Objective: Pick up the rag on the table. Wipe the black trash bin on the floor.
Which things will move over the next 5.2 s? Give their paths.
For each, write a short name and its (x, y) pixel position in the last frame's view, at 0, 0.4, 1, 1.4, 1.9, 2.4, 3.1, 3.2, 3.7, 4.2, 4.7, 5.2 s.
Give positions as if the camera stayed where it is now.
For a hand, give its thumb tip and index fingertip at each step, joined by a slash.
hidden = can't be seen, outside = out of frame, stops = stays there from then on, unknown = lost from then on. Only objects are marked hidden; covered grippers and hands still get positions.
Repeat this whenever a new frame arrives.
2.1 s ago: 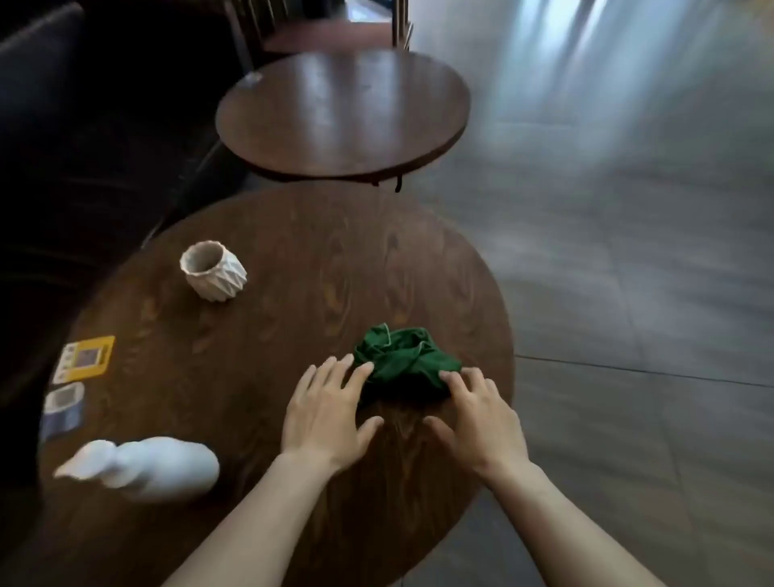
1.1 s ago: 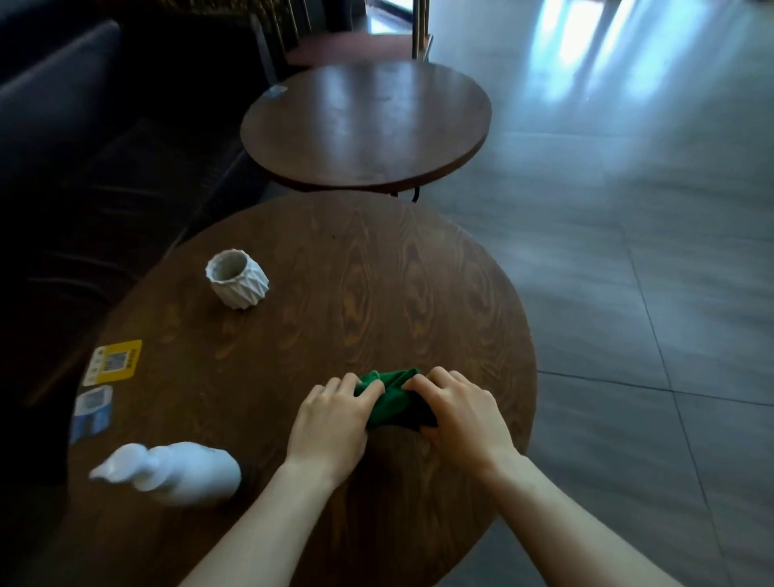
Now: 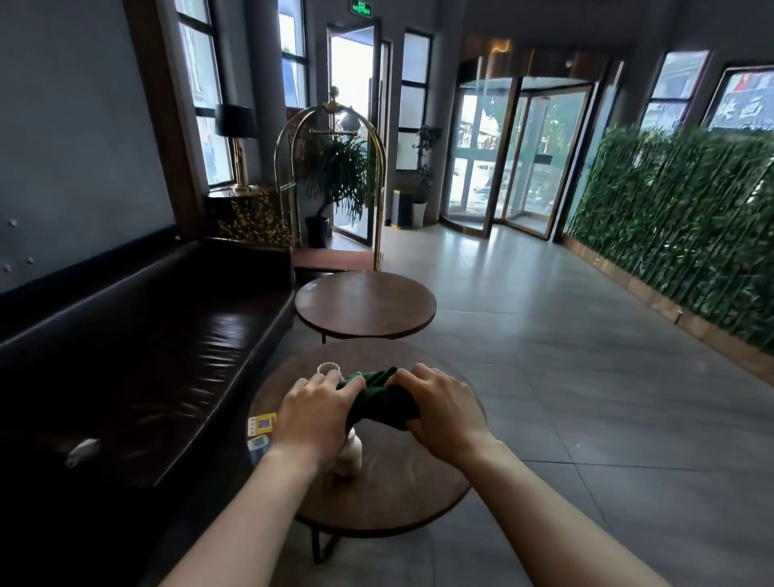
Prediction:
green rag: (381, 397) (433, 450) outside outside outside outside outside outside outside outside outside outside
left hand: (345, 404)/(361, 376) (397, 457)/(411, 426) outside outside outside outside outside outside outside stops
right hand: (392, 411)/(390, 382) (453, 466)/(443, 431) outside outside outside outside outside outside outside outside outside outside

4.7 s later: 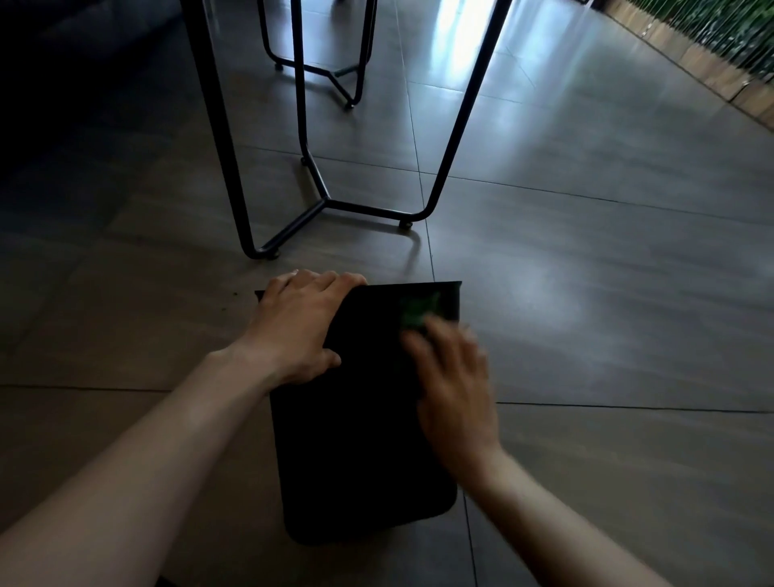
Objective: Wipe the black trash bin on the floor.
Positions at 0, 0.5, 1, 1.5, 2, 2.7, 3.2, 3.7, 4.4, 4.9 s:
green rag: (426, 324) (438, 303) (456, 303) (454, 306) (440, 312) (552, 402) (514, 356) (477, 336) (389, 297) (373, 419)
black trash bin: (363, 409) (377, 408) (391, 406) (408, 409) (409, 410) (399, 420) (390, 471) (370, 420) (338, 389) (349, 370)
left hand: (346, 360)/(365, 279) (347, 361)/(365, 280) (350, 364)/(371, 285) (360, 362)/(388, 287) (362, 360)/(392, 287) (345, 369)/(370, 297) (302, 384)/(336, 321) (297, 318)/(318, 261) (347, 310)/(370, 245) (338, 297)/(365, 236)
right hand: (425, 377)/(412, 332) (435, 333)/(437, 270) (458, 328)/(459, 277) (449, 341)/(452, 288) (436, 353)/(425, 309) (541, 379)/(541, 366) (507, 350)/(468, 306) (441, 309)/(429, 283) (386, 327)/(389, 275) (361, 451)/(327, 444)

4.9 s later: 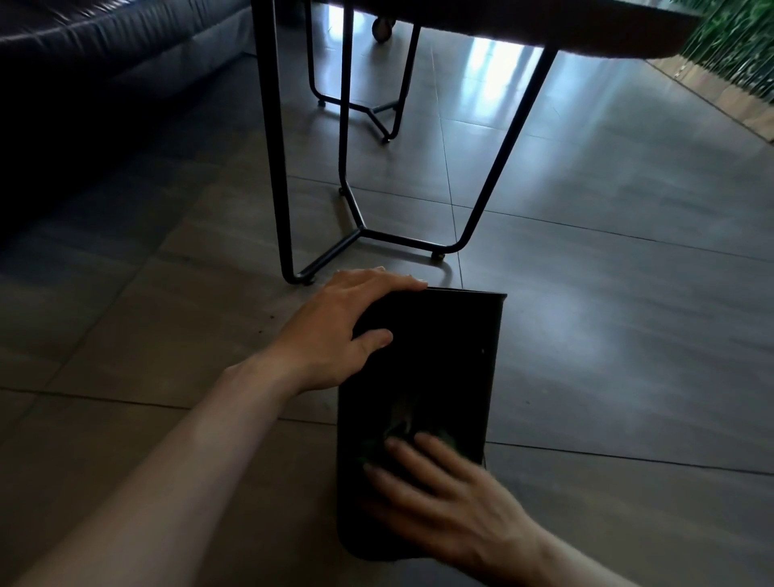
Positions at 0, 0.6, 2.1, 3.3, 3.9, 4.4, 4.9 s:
green rag: (414, 460) (430, 448) (462, 465) (467, 417) (515, 470) (535, 375) (510, 383)
black trash bin: (415, 418) (419, 417) (433, 413) (437, 410) (428, 410) (376, 414) (407, 424)
left hand: (387, 334)/(418, 276) (389, 333)/(424, 275) (398, 332)/(436, 277) (404, 333)/(443, 280) (395, 334)/(434, 280) (329, 319)/(353, 296) (323, 293)/(356, 275)
right hand: (401, 494)/(367, 483) (425, 487)/(392, 461) (429, 502)/(411, 474) (435, 457)/(426, 427) (509, 449)/(513, 439) (506, 358)/(486, 312) (467, 343)/(476, 334)

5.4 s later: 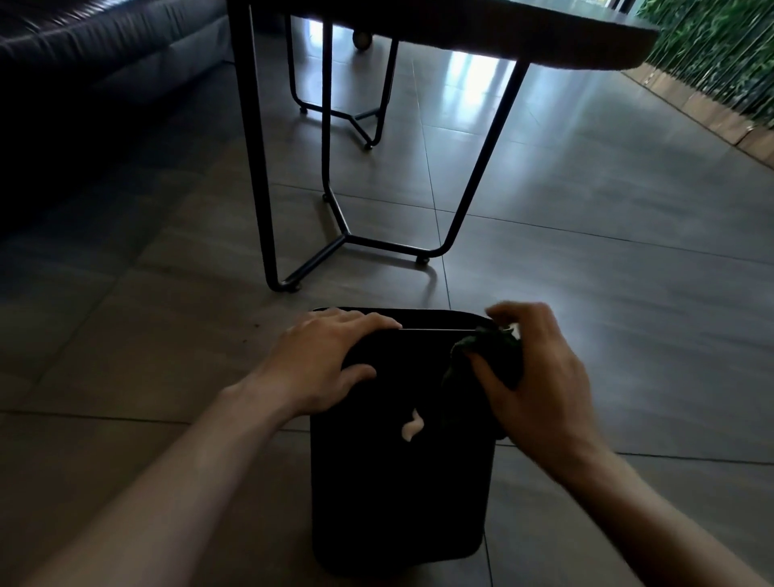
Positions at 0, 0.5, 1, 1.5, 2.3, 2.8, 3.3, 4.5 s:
green rag: (484, 375) (419, 481) (418, 462) (423, 387) (449, 360) (403, 371) (440, 380) (469, 353)
black trash bin: (403, 438) (412, 433) (411, 427) (404, 441) (400, 438) (400, 434) (409, 430) (420, 427)
left hand: (379, 367)/(400, 315) (380, 364)/(404, 317) (377, 351)/(395, 307) (368, 363)/(387, 318) (366, 355)/(381, 313) (368, 354)/(388, 313) (374, 355)/(399, 314) (381, 357)/(406, 318)
right hand: (469, 350)/(491, 315) (383, 519)/(358, 499) (368, 521)/(376, 465) (397, 402)/(414, 367) (437, 351)/(427, 348) (385, 385)/(398, 366) (403, 417)/(384, 386) (439, 363)/(444, 335)

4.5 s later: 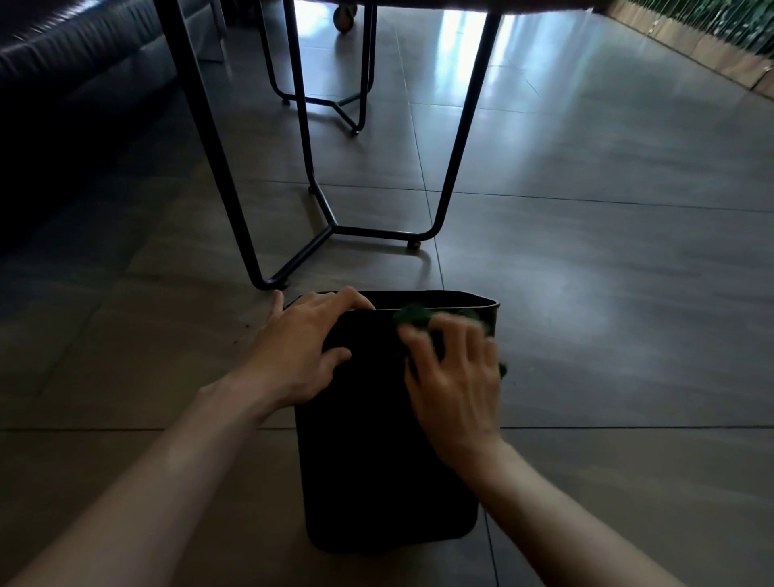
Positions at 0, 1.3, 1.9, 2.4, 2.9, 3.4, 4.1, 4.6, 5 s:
green rag: (441, 339) (420, 460) (441, 370) (463, 476) (518, 361) (345, 360) (576, 334) (518, 379) (447, 320)
black trash bin: (392, 420) (398, 413) (394, 420) (393, 421) (367, 443) (378, 432) (364, 436) (366, 433) (381, 419)
left hand: (349, 350)/(370, 308) (355, 351)/(379, 308) (353, 348)/(374, 307) (350, 353)/(367, 312) (290, 378)/(311, 345) (313, 358)/(341, 319) (300, 369)/(320, 336) (290, 334)/(307, 308) (368, 344)/(384, 281)
right hand: (411, 351)/(413, 322) (358, 489)/(344, 472) (413, 385)/(415, 367) (446, 500)/(448, 472) (504, 360)/(470, 305) (331, 392)/(344, 358) (539, 331)/(542, 265) (476, 360)/(467, 356) (413, 301)/(400, 275)

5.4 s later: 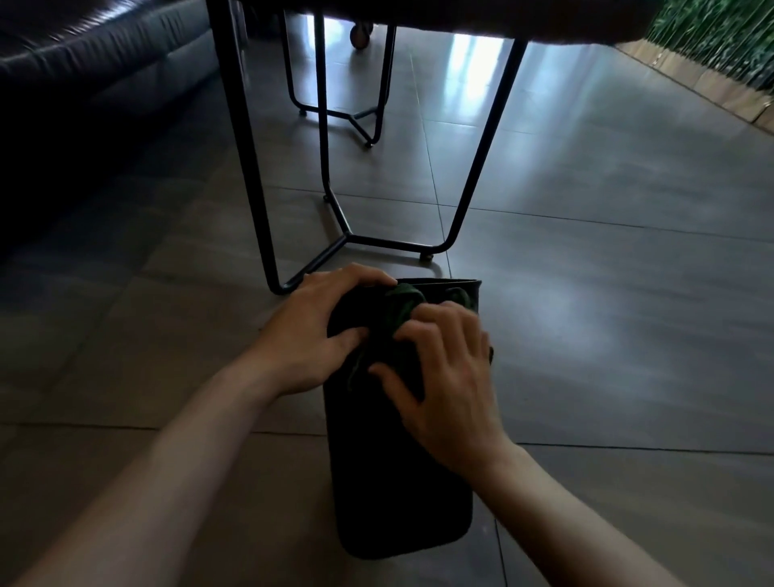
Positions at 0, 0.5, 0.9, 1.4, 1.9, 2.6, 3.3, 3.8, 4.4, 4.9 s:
green rag: (414, 322) (437, 373) (427, 515) (428, 523) (474, 336) (449, 423) (451, 315) (449, 306) (444, 347) (454, 334)
black trash bin: (402, 418) (402, 414) (409, 414) (414, 412) (413, 409) (414, 402) (414, 399) stops
left hand: (370, 328)/(391, 283) (370, 329)/(393, 282) (371, 332)/(396, 285) (377, 336)/(404, 288) (383, 335)/(409, 288) (378, 326)/(404, 281) (376, 323)/(400, 277) (379, 322)/(401, 277) (377, 323)/(401, 276) (386, 327)/(410, 281)
right hand: (378, 364)/(403, 330) (422, 409)/(403, 386) (409, 548)/(391, 544) (417, 544)/(413, 545) (458, 325)/(512, 289) (418, 470)/(388, 449) (443, 337)/(444, 284) (441, 325)/(443, 276) (441, 377)/(432, 336) (443, 366)/(441, 326)

